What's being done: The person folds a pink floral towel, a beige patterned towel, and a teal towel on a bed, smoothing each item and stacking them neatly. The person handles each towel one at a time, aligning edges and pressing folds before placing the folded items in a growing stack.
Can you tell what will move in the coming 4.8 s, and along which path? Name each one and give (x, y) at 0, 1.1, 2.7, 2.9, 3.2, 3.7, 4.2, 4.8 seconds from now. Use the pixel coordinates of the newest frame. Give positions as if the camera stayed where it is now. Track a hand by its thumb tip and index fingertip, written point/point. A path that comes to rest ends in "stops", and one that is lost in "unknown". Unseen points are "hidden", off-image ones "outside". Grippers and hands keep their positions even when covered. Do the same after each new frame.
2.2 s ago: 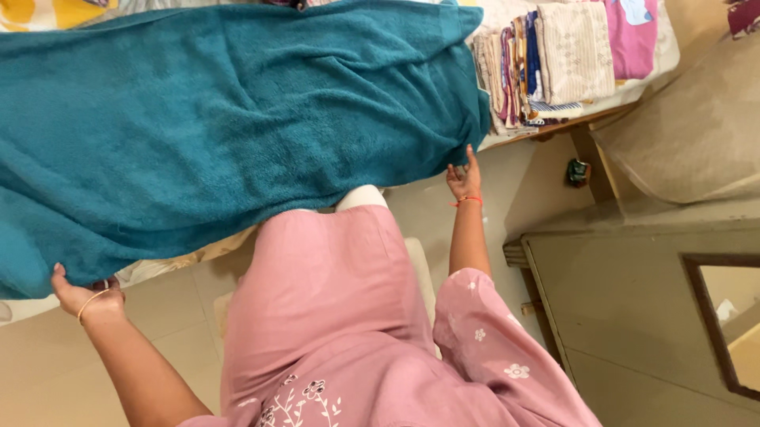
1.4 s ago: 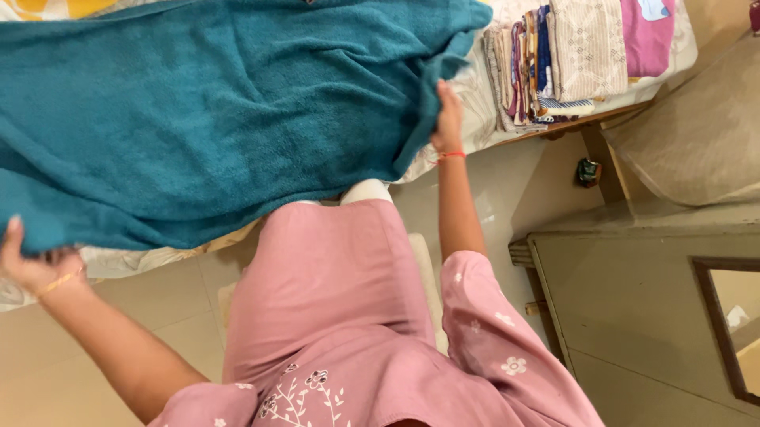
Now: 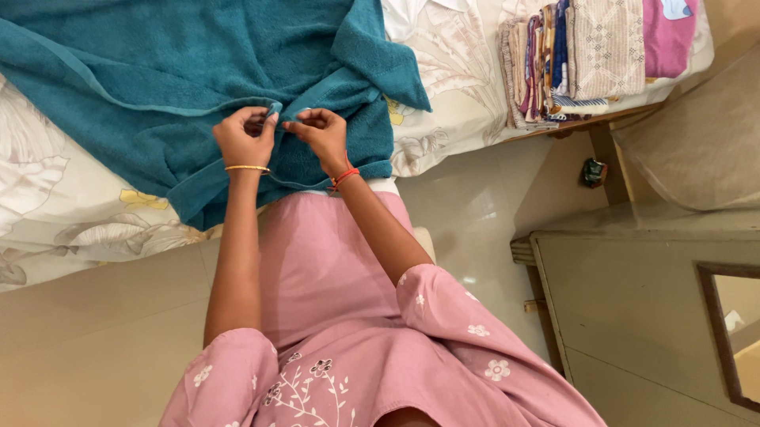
teal towel: (226, 83) (220, 78) (282, 82) (291, 79) (279, 76) (305, 82) (301, 85) (308, 93)
left hand: (276, 112)/(268, 110) (245, 156)/(236, 135) (274, 196)/(266, 182) (199, 155)/(198, 156) (88, 53)/(84, 56) (251, 178)/(239, 148) (155, 124)/(165, 112) (179, 165)/(164, 154)
right hand: (292, 122)/(301, 116) (316, 97)/(330, 103) (441, 33)/(436, 31) (455, 32)/(449, 27) (454, 36)/(445, 30) (481, 60)/(477, 58) (483, 81)/(482, 82) (477, 117)/(474, 121)

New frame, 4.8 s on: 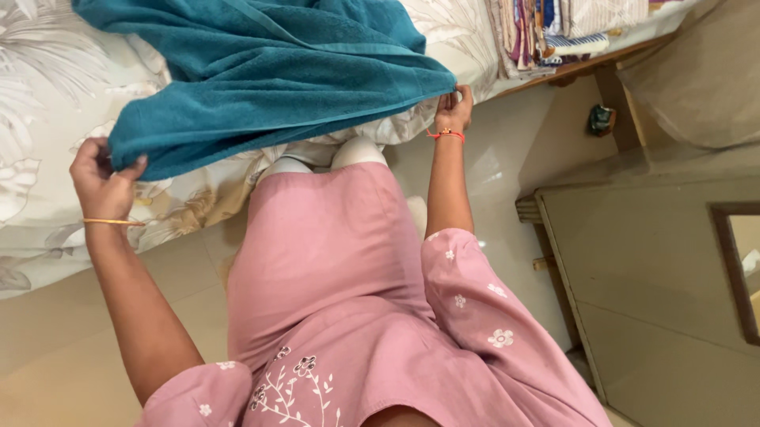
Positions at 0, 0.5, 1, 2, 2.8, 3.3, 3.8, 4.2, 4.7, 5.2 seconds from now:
teal towel: (273, 71) (244, 105) (262, 113) (256, 103) (270, 98) (269, 110) (248, 117) (254, 125) (257, 114) (258, 109)
left hand: (142, 162)/(123, 151) (11, 204)/(14, 200) (163, 222)/(143, 209) (202, 212)/(190, 206) (205, 231)/(197, 226) (179, 243)/(185, 238) (115, 229)/(139, 225) (105, 232)/(116, 221) (119, 227)/(114, 234) (99, 228)/(104, 235)
right hand: (461, 83)/(458, 87) (432, 161)/(441, 156) (421, 104)/(436, 74) outside outside outside (380, 107)/(388, 108) (378, 128)/(384, 129) (370, 136)/(386, 136) (405, 140)/(410, 151)

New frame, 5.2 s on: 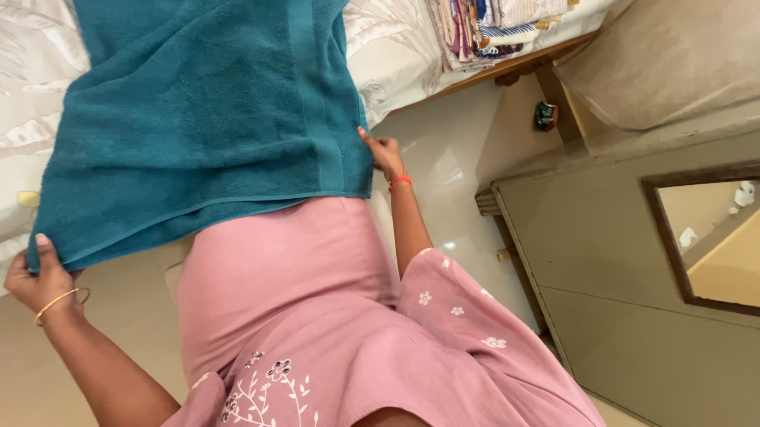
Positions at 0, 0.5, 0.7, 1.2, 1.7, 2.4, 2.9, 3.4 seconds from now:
teal towel: (214, 113) (217, 107) (211, 109) (258, 120) (249, 116) (255, 112) (238, 96) (219, 78)
left hand: (47, 241)/(53, 249) (36, 248)/(45, 261) (17, 243)/(22, 250) (166, 292)/(146, 278) (77, 34)/(64, 27) outside unknown
right hand: (364, 135)/(370, 146) (369, 156)/(373, 152) (391, 128)/(397, 127) (436, 142)/(445, 137) (380, 24)/(386, 24) outside unknown

